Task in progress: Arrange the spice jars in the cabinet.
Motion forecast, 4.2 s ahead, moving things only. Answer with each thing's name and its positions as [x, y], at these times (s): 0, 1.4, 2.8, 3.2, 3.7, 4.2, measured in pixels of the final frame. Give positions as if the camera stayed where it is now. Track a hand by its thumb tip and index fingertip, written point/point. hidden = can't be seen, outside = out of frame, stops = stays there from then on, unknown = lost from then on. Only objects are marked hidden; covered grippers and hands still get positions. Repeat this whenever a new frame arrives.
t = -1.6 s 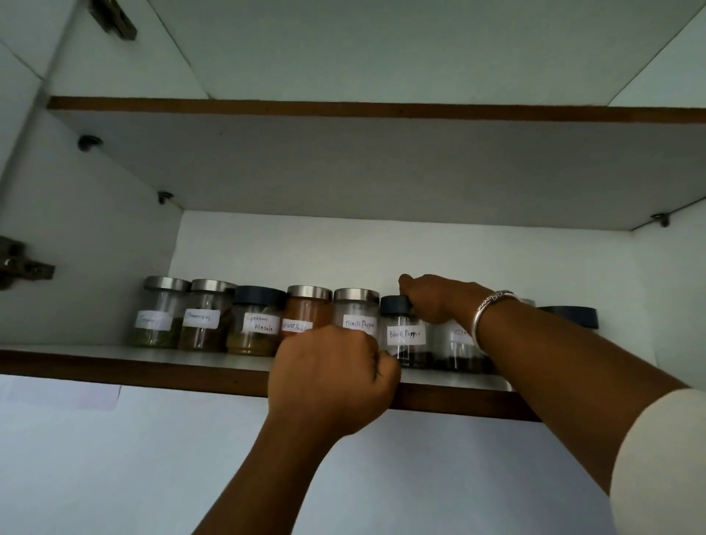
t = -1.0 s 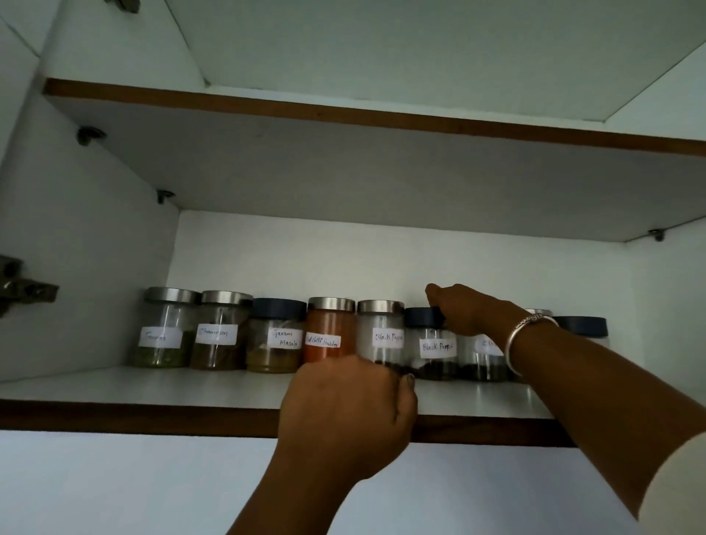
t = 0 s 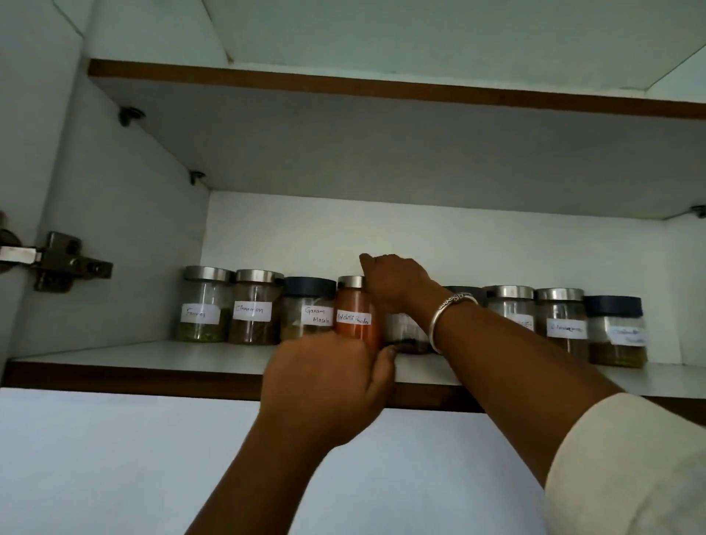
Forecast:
left hand: [405, 352]/[371, 371] [320, 356]/[281, 392] [191, 335]/[151, 374] [184, 338]/[162, 368] [201, 336]/[174, 362] [237, 330]/[214, 365]
right hand: [367, 288]/[366, 261] [286, 294]/[308, 286] [213, 300]/[181, 268] [214, 307]/[180, 266] [322, 291]/[341, 247] [344, 302]/[358, 259]

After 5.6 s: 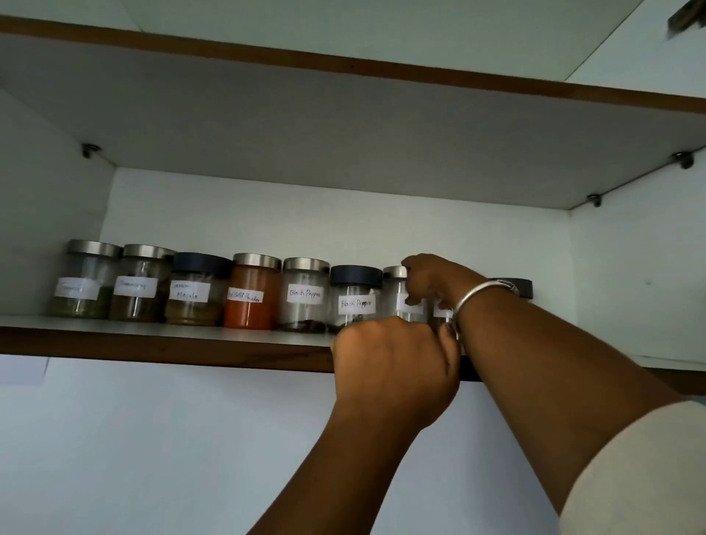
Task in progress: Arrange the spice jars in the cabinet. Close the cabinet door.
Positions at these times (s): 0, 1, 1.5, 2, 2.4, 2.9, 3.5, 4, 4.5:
cinnamon jar with steel lid: [445, 311] [460, 301] stops
coriander powder jar with dark lid: [511, 290] [511, 290] [511, 290] [519, 315] [537, 317] stops
left hand: [446, 325]/[414, 371] [530, 327]/[485, 365] [530, 325]/[486, 366] [526, 326]/[481, 363] [518, 326]/[475, 353] [482, 402]/[454, 348] unknown
right hand: [405, 295]/[408, 266] [445, 292]/[445, 269] [457, 301]/[456, 267] [500, 300]/[492, 299] [485, 310]/[486, 263] [457, 352]/[459, 361] outside/[72, 382] unknown

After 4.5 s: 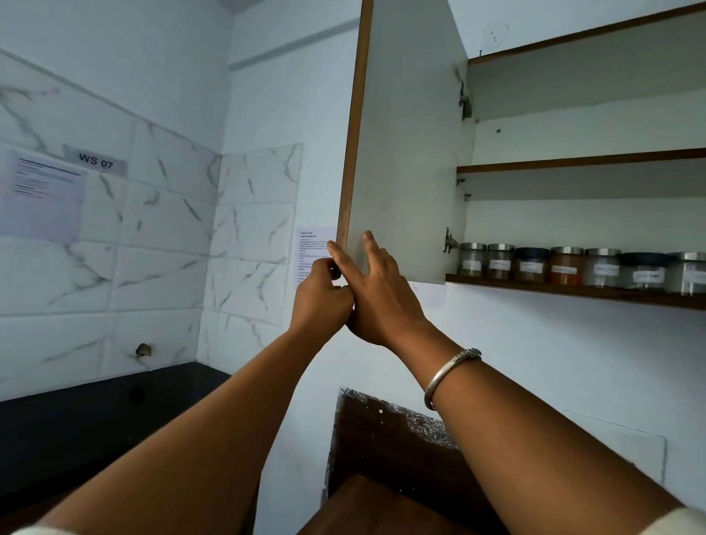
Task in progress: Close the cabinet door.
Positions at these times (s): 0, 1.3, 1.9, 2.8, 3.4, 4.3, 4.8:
left-hinged wooden cabinet door: [403, 138] [551, 176] [535, 187] [520, 188] stops
left hand: [343, 287]/[337, 256] [683, 303]/[674, 249] [675, 300]/[661, 262] [640, 359]/[659, 308] outside unknown
right hand: [347, 299]/[333, 237] [654, 301]/outside [640, 310]/[680, 272] [640, 348]/[669, 296] outside unknown

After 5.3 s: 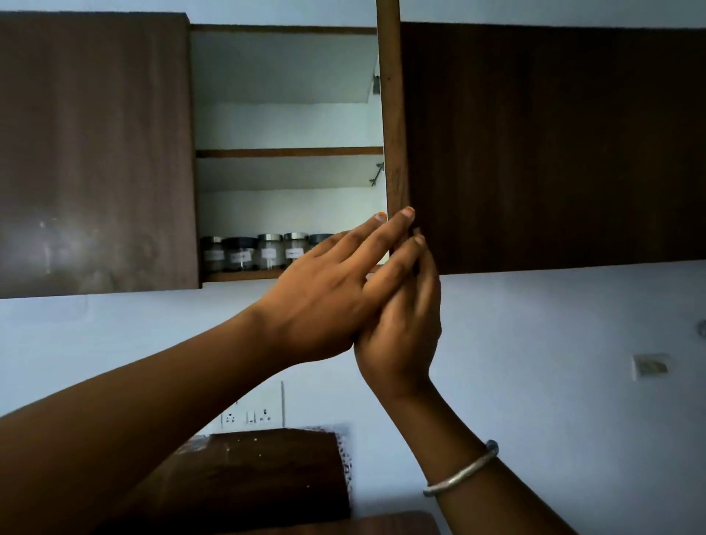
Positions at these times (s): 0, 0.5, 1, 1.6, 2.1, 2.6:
right-hinged wooden cabinet door: [393, 127] [266, 122] [215, 150] [228, 172] [241, 178] [229, 178]
left hand: [370, 301]/[411, 232] [247, 294]/[258, 239] [190, 312]/[186, 251] [205, 317]/[201, 264] [215, 332]/[214, 275] [168, 324]/[174, 269]
right hand: [375, 261]/[389, 225] [235, 266]/[261, 234] [190, 317]/[204, 269] [198, 313]/[200, 266] [199, 329]/[202, 275] [184, 319]/[195, 269]

